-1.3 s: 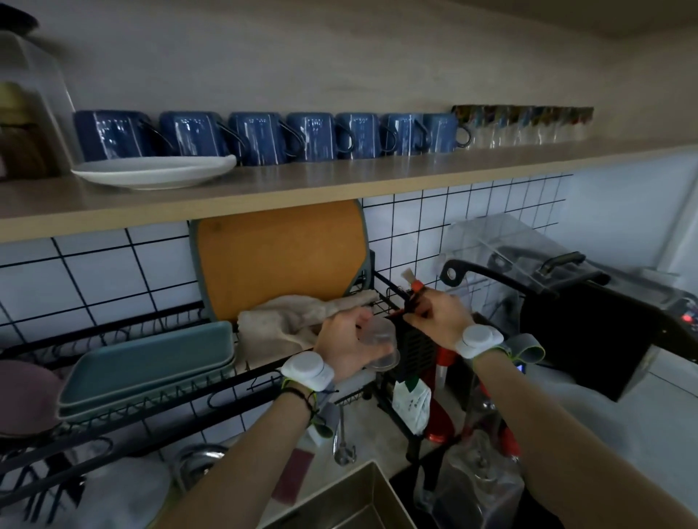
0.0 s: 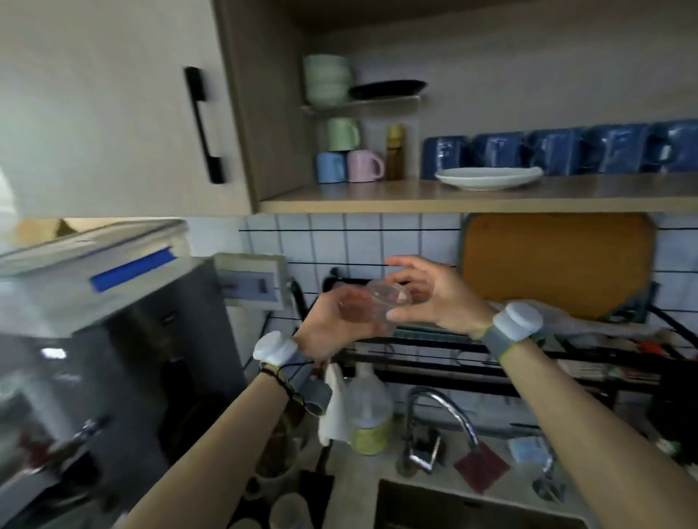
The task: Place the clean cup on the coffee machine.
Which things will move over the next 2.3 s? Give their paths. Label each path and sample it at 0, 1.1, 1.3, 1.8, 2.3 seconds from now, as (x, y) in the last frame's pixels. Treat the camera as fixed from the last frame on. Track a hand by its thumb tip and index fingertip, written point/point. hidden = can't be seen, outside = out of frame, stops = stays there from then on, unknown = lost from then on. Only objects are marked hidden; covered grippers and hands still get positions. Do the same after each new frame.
small clear plastic cup: (384, 302) outside outside outside outside
left hand: (384, 332)/(373, 303) outside outside outside outside
right hand: (391, 318)/(386, 266) outside outside outside outside

